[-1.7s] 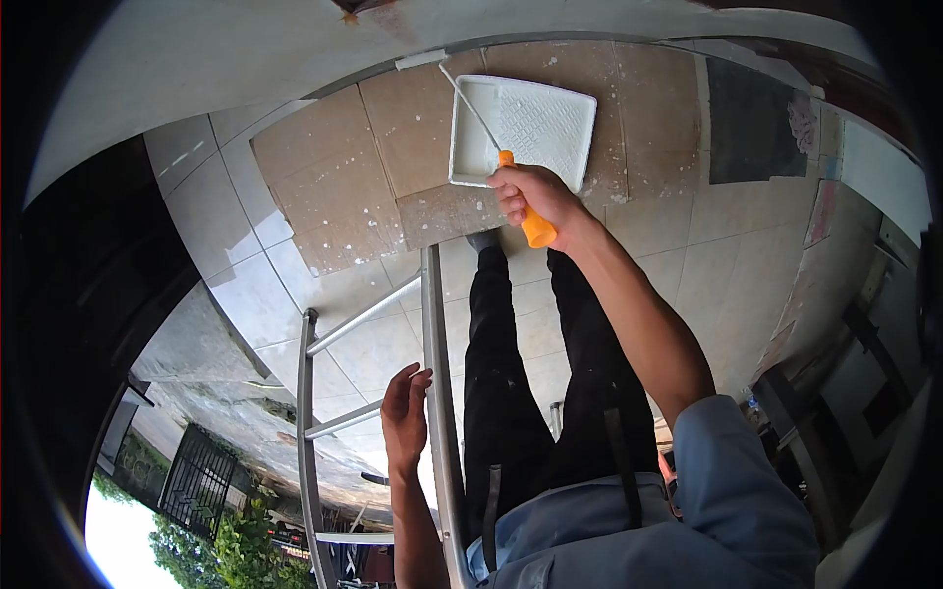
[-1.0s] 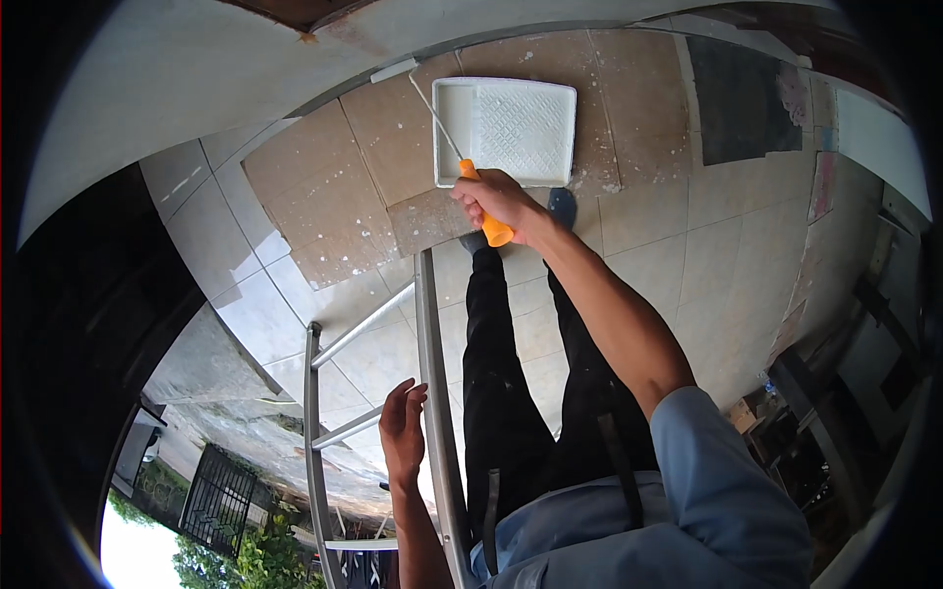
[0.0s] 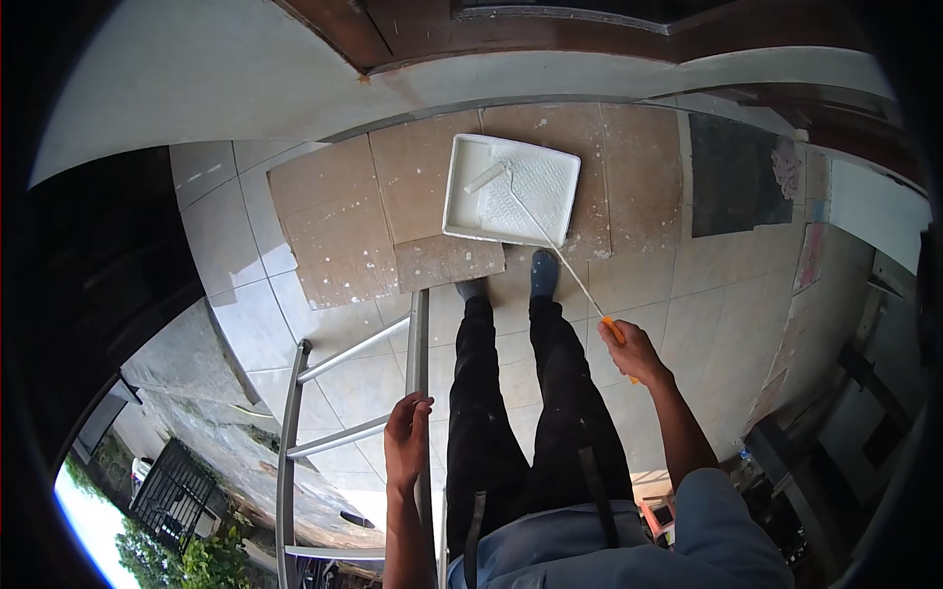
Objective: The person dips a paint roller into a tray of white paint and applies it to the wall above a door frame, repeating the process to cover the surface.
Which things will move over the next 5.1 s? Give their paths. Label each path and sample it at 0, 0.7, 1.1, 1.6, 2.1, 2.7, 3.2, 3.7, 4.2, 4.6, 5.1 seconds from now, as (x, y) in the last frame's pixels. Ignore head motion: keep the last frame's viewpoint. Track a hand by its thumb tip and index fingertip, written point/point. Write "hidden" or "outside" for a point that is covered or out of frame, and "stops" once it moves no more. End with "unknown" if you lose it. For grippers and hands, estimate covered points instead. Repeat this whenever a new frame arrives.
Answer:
paint roller with orange handle: (560, 255) (548, 205) (586, 212) (592, 214) (589, 216) (595, 231) (578, 245) (452, 275) (355, 205) (331, 242) (362, 266)
left hand: (423, 405)/(423, 396) (464, 422)/(461, 412) (504, 420)/(496, 409) (515, 421)/(508, 411) (528, 418)/(518, 408) (534, 413)/(522, 404) (534, 402)/(522, 391) (453, 399)/(448, 386) (389, 408)/(391, 396) (378, 409)/(380, 397) (374, 412)/(377, 402)
right hand: (602, 326)/(608, 345) (593, 228)/(605, 234) (631, 237)/(641, 242) (636, 240)/(647, 242) (627, 245)/(636, 252) (631, 267)/(638, 275) (609, 284)/(610, 302) (483, 331)/(477, 356) (368, 225)/(364, 244) (354, 289)/(356, 305) (395, 333)/(391, 351)

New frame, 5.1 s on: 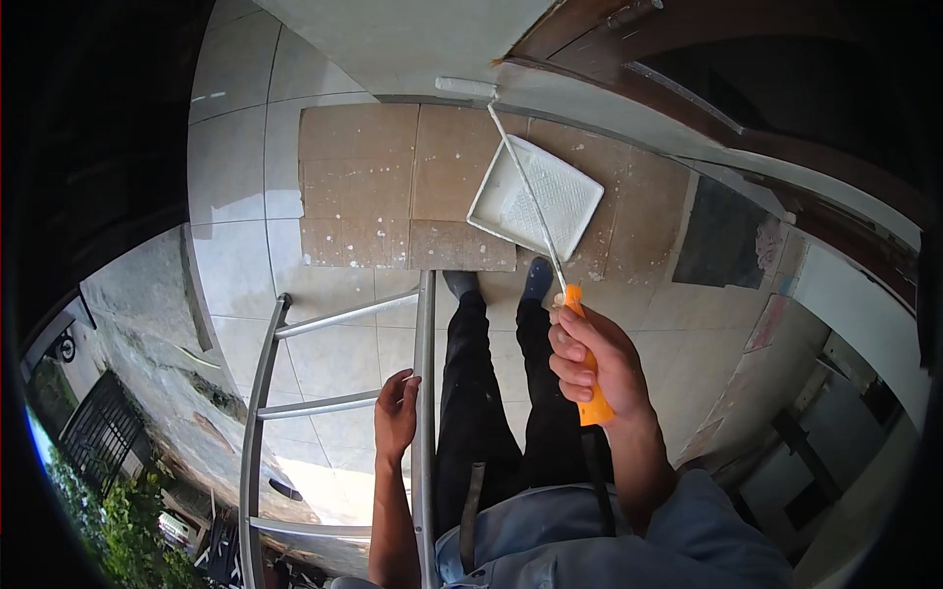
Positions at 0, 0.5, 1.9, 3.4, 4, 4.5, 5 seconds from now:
paint roller with orange handle: (548, 243) (575, 263) (574, 266) (483, 178) (506, 178) (514, 173) (513, 171)
left hand: (414, 382)/(412, 373) (420, 386)/(417, 374) (422, 393)/(418, 381) (402, 411)/(399, 402) (411, 405)/(407, 396) stops
right hand: (569, 307)/(557, 322) (590, 328)/(591, 352) (582, 344)/(581, 355) (477, 199)/(482, 205) (509, 200)/(503, 212) (516, 184)/(516, 194) (516, 183)/(518, 191)

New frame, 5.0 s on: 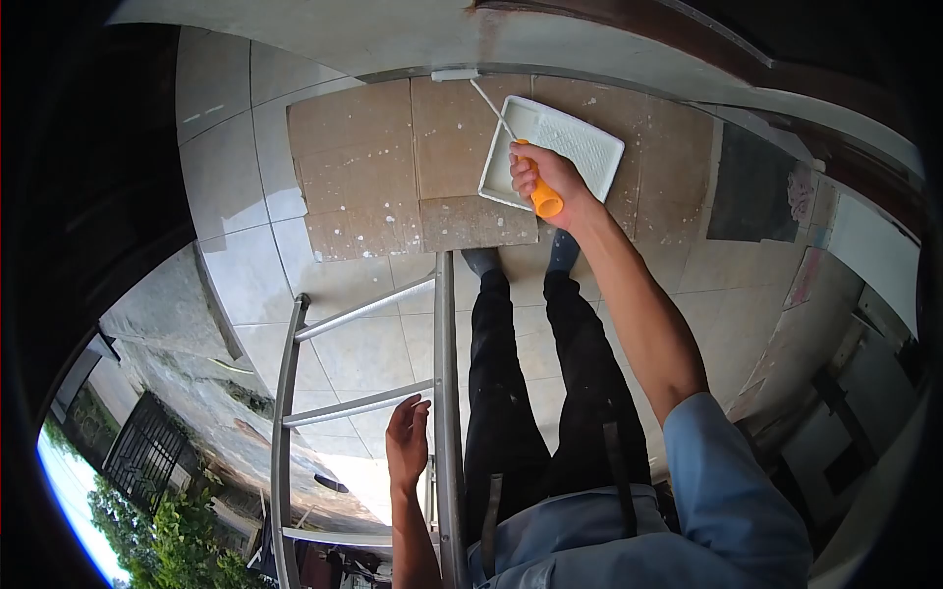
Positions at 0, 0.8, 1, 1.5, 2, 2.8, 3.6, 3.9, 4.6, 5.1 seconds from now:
paint roller with orange handle: (508, 130) (521, 139) (493, 122) (503, 132) (557, 164) (611, 184) (623, 198) (625, 177) (664, 206) (666, 220)
left hand: (422, 407)/(420, 397) (417, 409)/(415, 399) (421, 409)/(418, 397) (428, 413)/(425, 402) (450, 409)/(445, 396) (476, 412)/(467, 399) (529, 409)/(518, 398) (544, 417)/(532, 407) (579, 405)/(565, 394) (587, 399)/(574, 388)
right hand: (514, 143)/(518, 154) (527, 163)/(534, 172) (492, 140)/(500, 147) (500, 158)/(509, 164) (557, 205)/(563, 217) (608, 229)/(609, 245) (661, 238)/(667, 252) (659, 202)/(669, 215) (695, 235)/(699, 241) (699, 253)/(698, 261)

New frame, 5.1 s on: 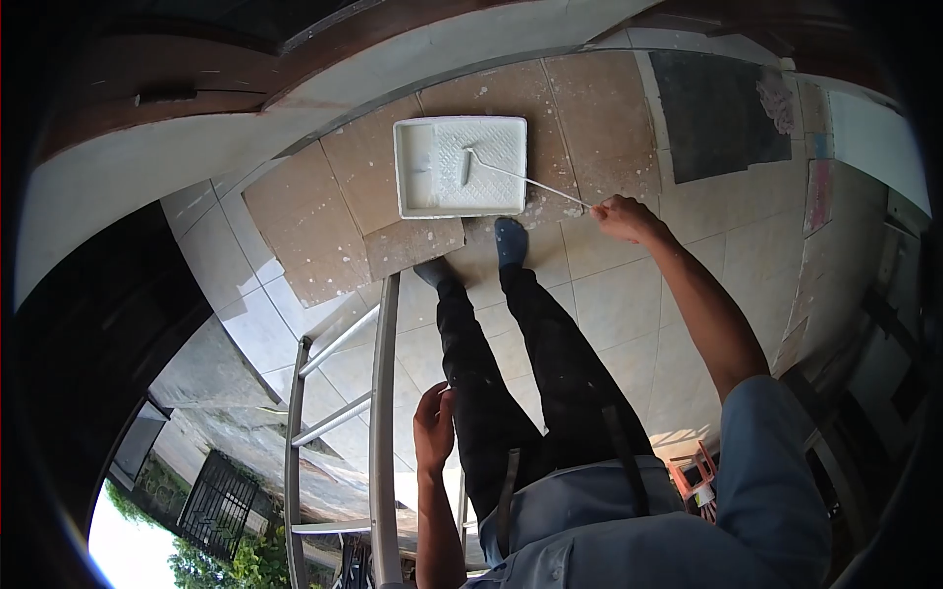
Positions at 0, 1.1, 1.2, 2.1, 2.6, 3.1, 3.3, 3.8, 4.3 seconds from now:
paint roller with orange handle: (544, 187) (537, 207) (519, 203) (275, 242) (243, 230) (227, 246) (231, 230) (223, 232) (215, 245)
left hand: (450, 394)/(446, 385) (440, 397)/(440, 387) (438, 395)/(437, 385) (332, 359)/(336, 350) (317, 374)/(321, 366) (314, 383)/(319, 374) stops
right hand: (595, 209)/(605, 217) (583, 244)/(589, 257) (563, 240)/(571, 255) (287, 256)/(291, 270) (248, 236)/(246, 245) (233, 252)/(238, 257) (233, 231)/(237, 236) (223, 230)/(227, 233) (215, 241)/(219, 243)

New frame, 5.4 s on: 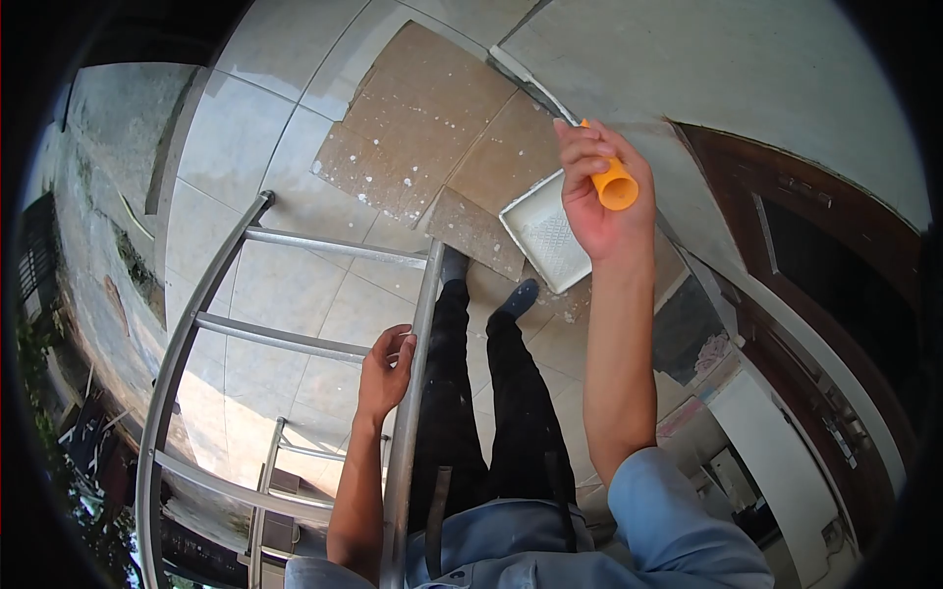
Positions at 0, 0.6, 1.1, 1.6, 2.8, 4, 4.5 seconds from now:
paint roller with orange handle: (569, 115) (522, 105) (523, 111) (520, 109) (583, 164) (621, 183) (613, 175)
right hand: (604, 125)/(561, 116) (536, 109)/(515, 110) (553, 116)/(524, 114) (538, 116)/(516, 116) (619, 196)/(594, 195) (670, 221)/(640, 213) (663, 210)/(632, 205)

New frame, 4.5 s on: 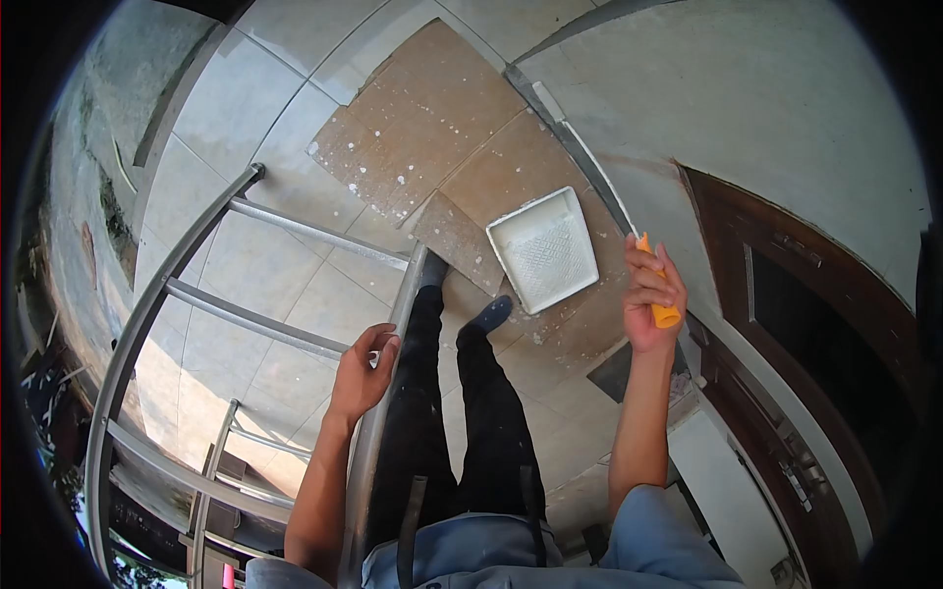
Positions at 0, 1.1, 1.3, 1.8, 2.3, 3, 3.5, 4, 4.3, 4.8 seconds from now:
paint roller with orange handle: (622, 208) (573, 138) (545, 111) (590, 127) (728, 222) (727, 217) (772, 280) (826, 384) (682, 181) (641, 377)
left hand: (395, 341)/(392, 327) (394, 338)/(392, 325) (397, 339)/(394, 326) (392, 338)/(390, 326) (392, 350)/(389, 329) (385, 373)/(381, 353) (363, 365)/(359, 346) (371, 369)/(368, 351) (373, 373)/(369, 352) (402, 370)/(397, 353)
right hand: (664, 249)/(637, 240) (605, 146)/(577, 140) (574, 104)/(548, 97) (632, 135)/(595, 128) (780, 283)/(756, 267) (784, 247)/(750, 233) (833, 346)/(812, 336) (854, 429)/(844, 433) (747, 209)/(711, 192) (629, 468)/(610, 467)

